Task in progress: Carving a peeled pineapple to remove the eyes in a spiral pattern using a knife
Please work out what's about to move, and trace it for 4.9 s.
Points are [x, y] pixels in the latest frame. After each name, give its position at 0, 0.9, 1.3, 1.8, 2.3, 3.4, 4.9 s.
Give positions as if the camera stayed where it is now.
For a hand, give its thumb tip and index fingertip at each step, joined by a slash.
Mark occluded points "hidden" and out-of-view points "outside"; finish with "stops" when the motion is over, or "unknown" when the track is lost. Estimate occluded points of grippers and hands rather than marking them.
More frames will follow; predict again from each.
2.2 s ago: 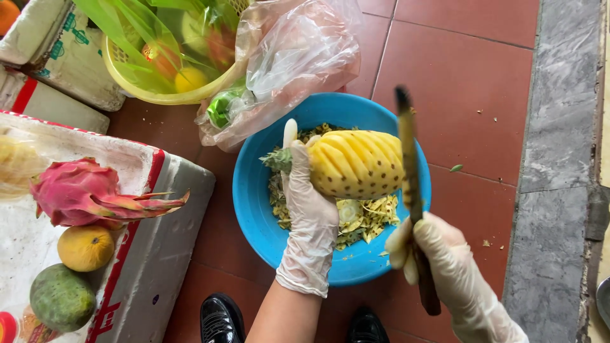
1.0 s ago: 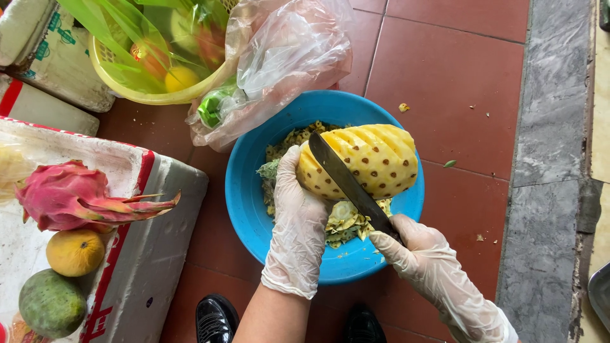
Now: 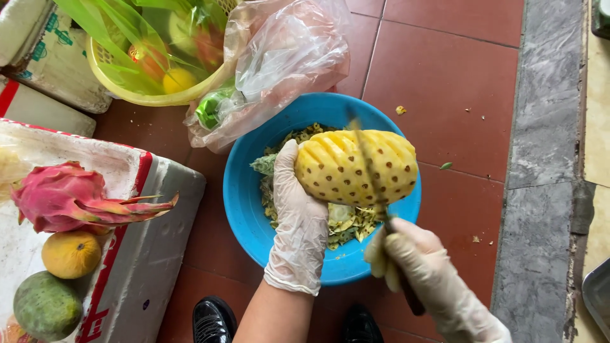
peeled yellow pineapple: [356, 168] [358, 169] [362, 169] [367, 172] [348, 165] [348, 164] [358, 171]
dark knife with wooden handle: [385, 214] [391, 216] [391, 209] [389, 204] [416, 217] [380, 217] [409, 225]
left hand: [292, 143]/[306, 145] [297, 145]/[305, 148] [300, 147]/[310, 144] [306, 146]/[314, 139] [289, 145]/[297, 139] [289, 147]/[297, 138] [301, 149]/[308, 145]
right hand: [388, 233]/[375, 259] [402, 223]/[376, 266] [402, 216]/[372, 260] [402, 208]/[371, 255] [422, 234]/[400, 263] [386, 241]/[387, 258] [421, 227]/[388, 273]

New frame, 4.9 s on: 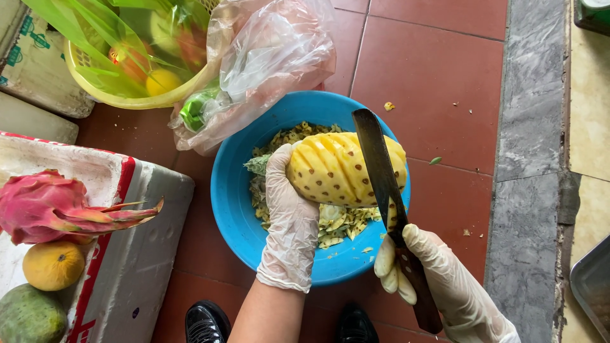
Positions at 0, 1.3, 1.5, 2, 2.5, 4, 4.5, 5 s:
peeled yellow pineapple: [346, 170] [356, 175] [359, 182] [334, 167] [334, 167] [341, 172] [341, 172] [350, 178]
dark knife with wooden handle: [396, 223] [387, 206] [397, 186] [389, 227] [388, 225] [405, 231] [404, 231] [406, 225]
left hand: [288, 149]/[295, 145] [299, 150]/[307, 139] [318, 159]/[319, 147] [277, 150]/[288, 146] [277, 150]/[287, 148] [283, 149]/[294, 147] [284, 148]/[294, 148] [288, 153]/[297, 150]
right hand: [408, 225]/[377, 272] [400, 204]/[372, 254] [412, 195]/[375, 238] [395, 252]/[403, 268] [393, 249]/[397, 264] [419, 240]/[390, 282] [419, 240]/[390, 281] [417, 234]/[387, 276]

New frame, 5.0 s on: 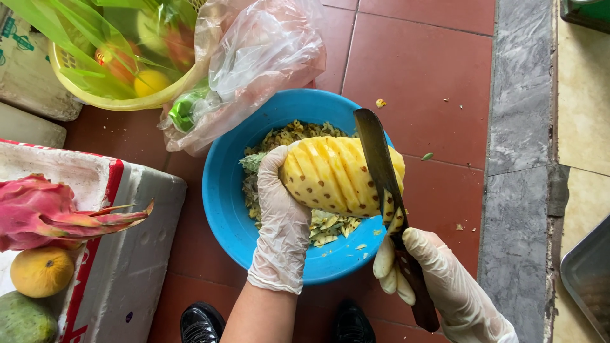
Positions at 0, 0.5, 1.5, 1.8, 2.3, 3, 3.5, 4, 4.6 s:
peeled yellow pineapple: [341, 175] [340, 172] [323, 168] [325, 169] [328, 170] [331, 173] [336, 177] [289, 162] [299, 165]
dark knife with wooden handle: [396, 221] [394, 207] [385, 219] [384, 216] [408, 218] [405, 220] [404, 202] [387, 207] [393, 216]
left hand: [278, 152]/[288, 148] [277, 147]/[284, 145] [271, 150]/[284, 146] [272, 149]/[280, 148] [278, 148]/[290, 143] [287, 148]/[299, 144] [286, 150]/[290, 154] [244, 143]/[242, 142] [255, 148]/[250, 146]
right hand: [407, 230]/[378, 273] [409, 210]/[381, 260] [391, 244]/[397, 258] [386, 236]/[387, 254] [421, 225]/[391, 269] [417, 224]/[394, 272] [418, 207]/[390, 253] [392, 218]/[409, 226] [399, 229]/[413, 233]

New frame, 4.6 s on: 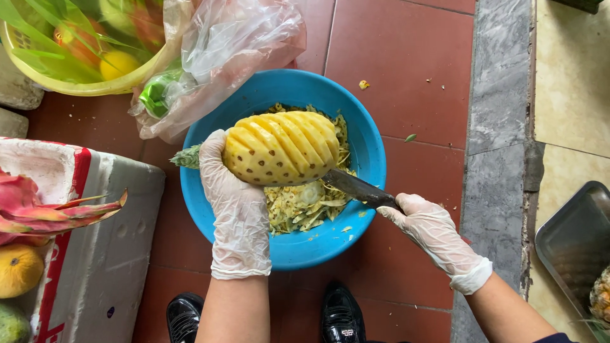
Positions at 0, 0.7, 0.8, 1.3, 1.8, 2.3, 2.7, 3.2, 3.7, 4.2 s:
peeled yellow pineapple: [280, 149] [310, 154] [321, 158] [357, 162] [317, 158] [309, 163] [317, 159] [327, 158] [327, 156] [335, 157]
dark knife with wooden handle: [377, 198] [459, 196] [436, 164] [408, 154] [359, 191] [336, 209] [330, 207] [333, 204] [331, 203] [328, 193]
left hand: [232, 131]/[228, 130] [247, 136]/[258, 134] [258, 136]/[269, 135] [295, 123]/[281, 124] [265, 153]/[261, 138] [278, 161]/[266, 151] [264, 161]/[277, 140] [271, 163]/[286, 150] [281, 159]/[288, 141] [290, 157]/[295, 143]
right hand: [383, 210]/[397, 214] [448, 224]/[415, 208] [419, 192]/[391, 168] [412, 156]/[389, 157] [349, 221]/[350, 225] [344, 233]/[355, 249] [340, 235]/[358, 243] [343, 231]/[363, 239] [341, 230]/[357, 253] [333, 227]/[344, 229]

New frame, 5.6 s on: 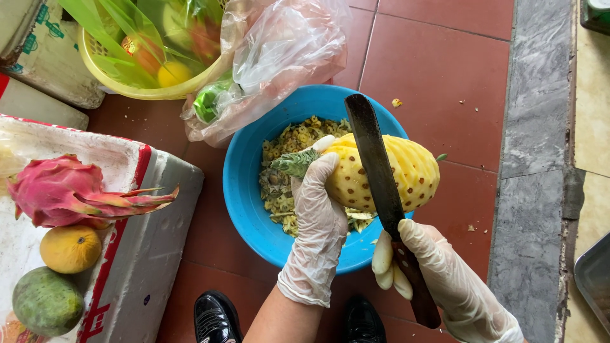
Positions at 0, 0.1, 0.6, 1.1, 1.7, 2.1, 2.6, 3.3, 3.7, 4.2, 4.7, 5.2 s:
peeled yellow pineapple: [382, 173] [383, 175] [387, 175] [384, 167] [355, 160] [357, 159] [367, 161] [368, 165] [368, 163] [374, 167] [379, 170] [352, 159]
dark knife with wooden handle: [391, 212] [391, 207] [390, 201] [387, 184] [376, 215] [373, 212] [376, 211] [390, 212] [391, 214] [394, 210] [392, 196] [387, 220]
left hand: [330, 159]/[318, 143] [338, 161]/[323, 145] [342, 163]/[321, 146] [353, 163]/[343, 139] [302, 157]/[301, 140] [304, 158]/[303, 136] [315, 161]/[318, 137] [314, 159]/[318, 135] [309, 156]/[312, 133] [318, 159]/[323, 131] [333, 164]/[324, 145] [312, 157]/[299, 140]
right hand: [402, 220]/[379, 271] [403, 217]/[379, 266] [402, 207]/[378, 258] [399, 188]/[377, 243] [378, 234]/[388, 258] [377, 235]/[388, 255] [379, 231]/[384, 255] [401, 224]/[382, 271] [405, 220]/[381, 273] [409, 218]/[387, 273] [405, 203]/[383, 256] [392, 229]/[384, 267]

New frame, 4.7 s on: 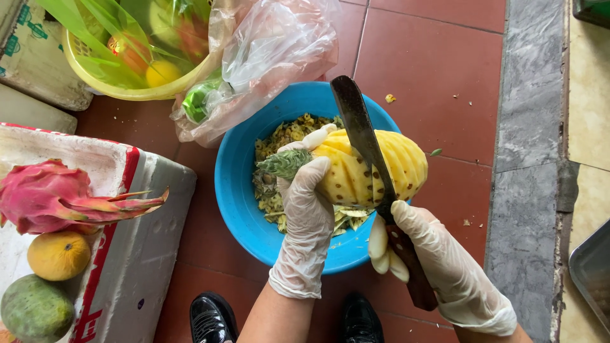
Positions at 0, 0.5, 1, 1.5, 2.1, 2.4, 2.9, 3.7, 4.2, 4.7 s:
peeled yellow pineapple: [370, 168] [343, 157] [304, 142] [328, 149] [335, 152] [338, 151] [348, 157] [346, 158] [353, 161] [339, 156]
dark knife with wooden handle: [384, 194] [381, 218] [414, 212] [356, 207] [356, 203] [356, 201] [376, 225] [381, 209] [384, 202] [412, 186]
left hand: [324, 163]/[314, 144] [302, 156]/[289, 138] [255, 147]/[253, 127] [267, 153]/[270, 132] [273, 156]/[274, 134] [277, 158]/[279, 131] [287, 158]/[290, 135] [285, 157]/[288, 136] [291, 160]/[298, 134] [289, 156]/[289, 131]
right hand: [397, 201]/[376, 256] [385, 227]/[378, 266] [415, 220]/[401, 249] [366, 235]/[377, 253] [365, 229]/[383, 245] [365, 228]/[372, 248] [371, 233]/[369, 259] [394, 213]/[371, 265] [398, 207]/[376, 261] [426, 203]/[395, 244]

